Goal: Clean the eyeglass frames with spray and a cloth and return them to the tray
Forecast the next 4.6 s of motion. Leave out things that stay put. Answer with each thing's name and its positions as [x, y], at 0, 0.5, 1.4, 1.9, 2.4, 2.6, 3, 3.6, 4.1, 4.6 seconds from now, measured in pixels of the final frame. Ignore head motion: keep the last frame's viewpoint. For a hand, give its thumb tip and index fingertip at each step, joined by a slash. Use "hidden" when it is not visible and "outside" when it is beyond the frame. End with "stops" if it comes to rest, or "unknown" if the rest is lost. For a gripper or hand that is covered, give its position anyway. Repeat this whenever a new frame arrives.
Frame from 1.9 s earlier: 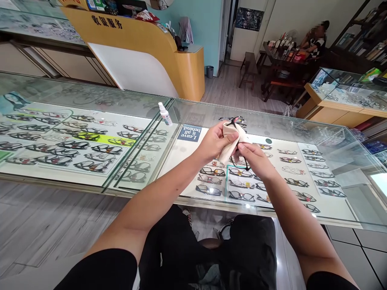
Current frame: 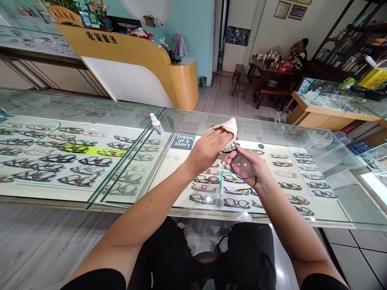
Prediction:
cream cleaning cloth: [226, 129] [233, 173] [234, 167] [235, 165] [230, 167] [236, 167] [234, 164] [232, 161] [224, 147] [211, 158]
black eyeglasses with red tag: [236, 152] [237, 144] [236, 144] [237, 142] [238, 142] [237, 142] [238, 142] [244, 138] [234, 145] [235, 153]
left hand: [228, 147]/[236, 139] [239, 151]/[231, 156] [241, 161]/[239, 148] [242, 158]/[241, 146] [237, 145]/[235, 153] [241, 155]/[239, 147] [241, 155]/[240, 149] [232, 142]/[231, 150] [222, 132]/[225, 140] [218, 137]/[217, 149]
right hand: [237, 145]/[230, 158] [239, 145]/[234, 146] [238, 145]/[235, 147] [239, 143]/[235, 143] [239, 142]/[236, 144] [239, 143]/[235, 142] [239, 143]/[236, 143] [247, 138]/[242, 138] [240, 143]/[235, 144] [247, 152]/[239, 148]

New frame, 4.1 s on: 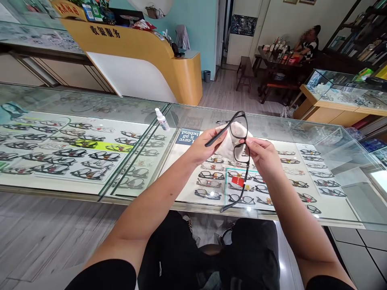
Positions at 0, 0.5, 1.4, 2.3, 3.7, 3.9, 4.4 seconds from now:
cream cleaning cloth: [231, 143] [217, 154] [226, 161] [236, 163] [236, 159] [238, 158] [234, 158]
black eyeglasses with red tag: [241, 141] [242, 149] [241, 140] [242, 142] [246, 139] stops
left hand: [229, 127]/[231, 136] [224, 132]/[223, 145] [238, 145]/[233, 157] [248, 153]/[243, 159] [244, 141]/[241, 152] [249, 152]/[246, 146] [243, 142]/[235, 150]
right hand: [247, 139]/[241, 140] [255, 148]/[246, 144] [244, 141]/[250, 143] [242, 145]/[242, 149] [248, 141]/[248, 146] [248, 140]/[247, 143] [247, 148]/[240, 141]

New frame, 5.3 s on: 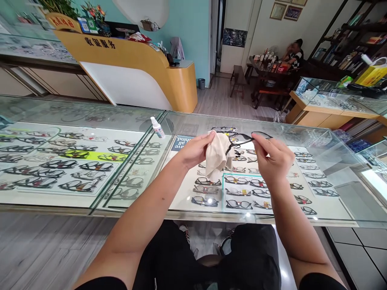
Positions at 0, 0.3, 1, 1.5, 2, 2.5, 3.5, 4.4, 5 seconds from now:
cream cleaning cloth: [218, 155] [225, 143] [229, 150] [226, 153] [226, 153] [224, 155] [223, 161] [221, 157] [185, 126]
black eyeglasses with red tag: [249, 139] [247, 145] [230, 156] [228, 160] [230, 158] [233, 156] [232, 159] [233, 156] [241, 143]
left hand: [217, 131]/[220, 141] [220, 134]/[226, 136] [235, 152]/[229, 145] [234, 150]/[227, 146] [232, 152]/[225, 146] [229, 145]/[224, 147] [235, 150]/[225, 151] [225, 139]/[217, 149] [174, 110]/[175, 114]
right hand: [256, 141]/[250, 137] [250, 144]/[247, 143] [228, 158]/[229, 160] [225, 161]/[226, 162] [230, 156]/[230, 158] [233, 153]/[234, 160] [231, 156]/[234, 161] [234, 154]/[236, 159] [245, 142]/[241, 145]

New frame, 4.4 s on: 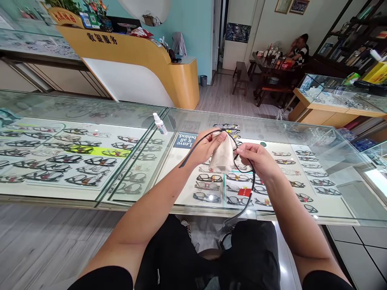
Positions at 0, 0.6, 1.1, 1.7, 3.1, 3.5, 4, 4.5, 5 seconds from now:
cream cleaning cloth: [223, 153] [187, 122] [194, 131] [186, 133] stops
black eyeglasses with red tag: [235, 152] [243, 139] [251, 134] [260, 130] [232, 129] [240, 127] [243, 122] hidden hidden
left hand: [227, 134]/[219, 145] [177, 105]/[177, 109] [193, 119]/[188, 117] [240, 157]/[243, 140] [210, 116]/[209, 121] [214, 123]/[211, 115] [198, 122]/[200, 111] unknown
right hand: [236, 150]/[238, 155] [247, 138]/[243, 141] [253, 133]/[251, 133] [262, 128]/[259, 130] [258, 130]/[252, 129] [266, 129]/[259, 128] [310, 127]/[287, 122] unknown

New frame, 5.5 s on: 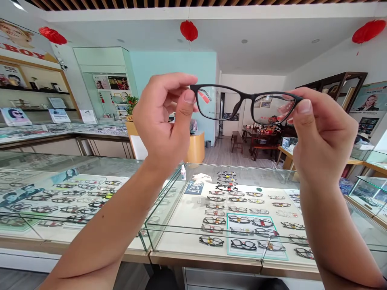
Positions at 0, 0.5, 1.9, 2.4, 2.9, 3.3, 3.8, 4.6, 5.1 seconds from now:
black eyeglasses with red tag: [247, 101] [243, 105] [232, 154] [226, 169] [225, 170] [224, 171] [226, 177] stops
left hand: [190, 93]/[198, 82] [192, 102]/[197, 89] [216, 155]/[218, 151] [215, 168]/[216, 168] [215, 168]/[216, 170] [215, 168]/[216, 170] [219, 172]/[220, 175] [228, 181]/[229, 183] [229, 181]/[227, 185]
right hand: [301, 103]/[287, 93] [293, 105]/[279, 97] [248, 153]/[246, 149] [240, 171]/[236, 170] [239, 172]/[235, 172] [237, 174]/[233, 174] [230, 180]/[229, 181] [228, 180]/[229, 179] [228, 182]/[229, 179]

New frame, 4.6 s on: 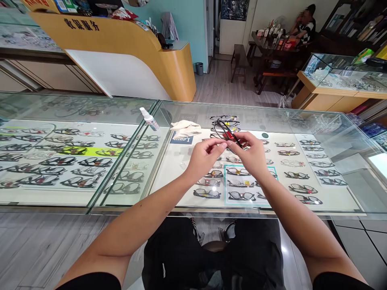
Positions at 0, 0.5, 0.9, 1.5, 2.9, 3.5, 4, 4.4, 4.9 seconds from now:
black eyeglasses with red tag: [229, 135] [226, 138] [219, 134] [228, 153] [227, 157] stops
black eyeglasses with red tag: [225, 138] [225, 138] [225, 138] [225, 138] [237, 136] [234, 154] [229, 145] [226, 141] [221, 140]
left hand: [227, 144]/[228, 146] [229, 144]/[225, 148] [220, 135]/[216, 139] [221, 151]/[220, 152] [224, 147]/[224, 148] [233, 155]/[229, 156] [231, 149]/[226, 148] [228, 147]/[224, 143] [224, 143]/[219, 140]
right hand: [228, 142]/[229, 137] [226, 144]/[228, 137] [231, 142]/[231, 131] [244, 145]/[245, 147] [255, 127]/[255, 131] [245, 134]/[248, 141] [231, 144]/[234, 143] [227, 147]/[232, 149] [246, 132]/[246, 134]

